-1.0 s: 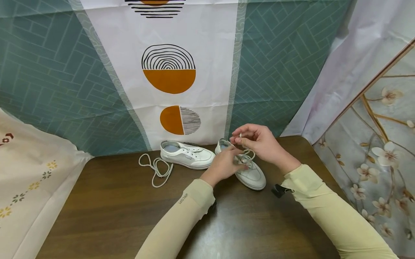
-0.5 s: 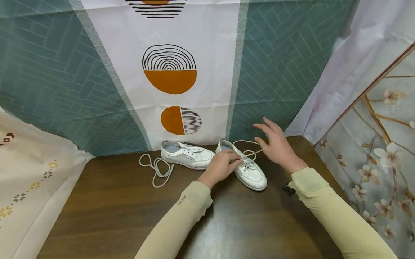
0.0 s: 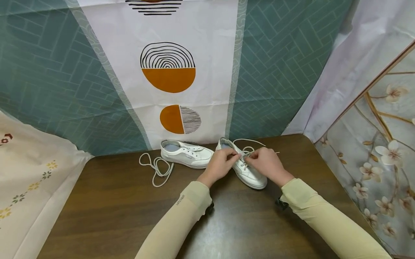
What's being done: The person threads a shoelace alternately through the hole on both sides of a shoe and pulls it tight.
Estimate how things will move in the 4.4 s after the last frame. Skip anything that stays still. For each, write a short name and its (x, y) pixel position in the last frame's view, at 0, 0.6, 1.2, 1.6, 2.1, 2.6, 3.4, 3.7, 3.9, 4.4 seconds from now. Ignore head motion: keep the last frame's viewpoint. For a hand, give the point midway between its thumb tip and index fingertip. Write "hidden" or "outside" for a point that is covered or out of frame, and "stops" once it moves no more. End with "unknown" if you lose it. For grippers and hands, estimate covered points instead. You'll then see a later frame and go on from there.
white shoelace: (245, 155) (243, 154) (245, 153) (250, 147) (255, 153) (246, 158) (246, 150) (247, 147) (247, 147) (241, 152)
left hand: (238, 157) (238, 157) (236, 156) (234, 155) (234, 154) (236, 164) (232, 161) (232, 160) (233, 158) (236, 142)
right hand: (247, 162) (243, 154) (249, 152) (271, 126) (286, 114) (245, 153) (252, 121) (264, 113) (265, 111) (233, 127)

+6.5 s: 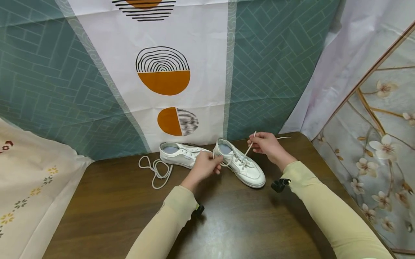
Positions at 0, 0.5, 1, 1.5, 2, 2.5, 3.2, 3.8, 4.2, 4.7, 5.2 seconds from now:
white shoelace: (243, 158) (247, 155) (253, 151) (257, 157) (247, 160) (245, 162) stops
left hand: (220, 161) (202, 142) (224, 146) (238, 156) stops
right hand: (249, 138) (272, 106) (299, 86) (276, 102) (248, 147) (245, 156) (244, 154) stops

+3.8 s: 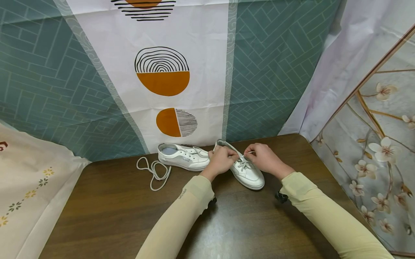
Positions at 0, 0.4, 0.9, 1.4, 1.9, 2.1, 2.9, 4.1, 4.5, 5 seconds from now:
white shoelace: (243, 163) (244, 164) (244, 163) (243, 162) (241, 162) (241, 162) (240, 162) (245, 163) (241, 158) (237, 155)
left hand: (237, 157) (237, 157) (237, 157) (237, 157) (236, 153) (234, 152) (232, 152) (237, 157) (231, 151) (216, 138)
right hand: (243, 155) (243, 155) (243, 155) (243, 154) (242, 156) (241, 157) (240, 158) (255, 175) (250, 168) (248, 167)

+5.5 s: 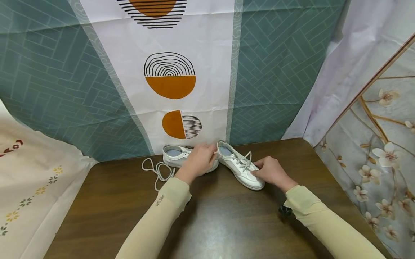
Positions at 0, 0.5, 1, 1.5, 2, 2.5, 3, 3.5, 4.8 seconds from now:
white shoelace: (239, 160) (226, 152) (224, 152) (227, 162) (224, 158) (227, 158) (249, 152) (244, 157) (237, 162)
left hand: (214, 152) (192, 135) (178, 131) (190, 127) (220, 129) (222, 129) (221, 142) (231, 158) (230, 163)
right hand: (250, 169) (251, 170) (251, 170) (249, 166) (221, 144) (224, 145) (257, 118) (251, 138) (232, 156)

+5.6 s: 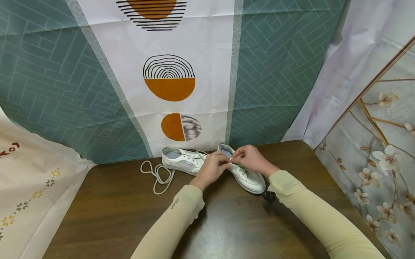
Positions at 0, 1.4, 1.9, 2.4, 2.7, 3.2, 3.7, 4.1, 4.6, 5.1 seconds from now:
white shoelace: (238, 168) (238, 164) (239, 164) (235, 163) (231, 163) (227, 164) (223, 165) (229, 175) (229, 172) (230, 170)
left hand: (230, 165) (228, 166) (219, 159) (197, 145) (204, 159) (190, 168) (173, 172) (192, 179) (195, 151) (200, 150)
right hand: (230, 160) (234, 164) (251, 171) stops

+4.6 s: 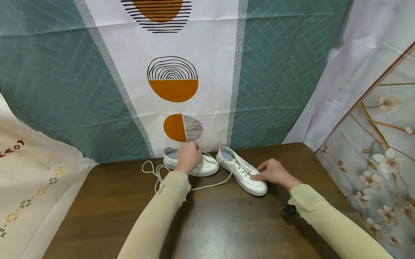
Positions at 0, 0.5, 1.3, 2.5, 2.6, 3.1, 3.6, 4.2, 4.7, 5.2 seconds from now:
white shoelace: (230, 173) (231, 171) (227, 165) (232, 168) (233, 168) (237, 168) (239, 167) (238, 167) (239, 164) (240, 163)
left hand: (197, 152) (201, 151) (178, 125) (217, 148) (223, 151) (234, 157) (236, 159) (232, 156) (224, 157) (225, 160)
right hand: (252, 175) (253, 175) (253, 176) (238, 163) (238, 163) (241, 159) (242, 160) (243, 156) (251, 145) (259, 149)

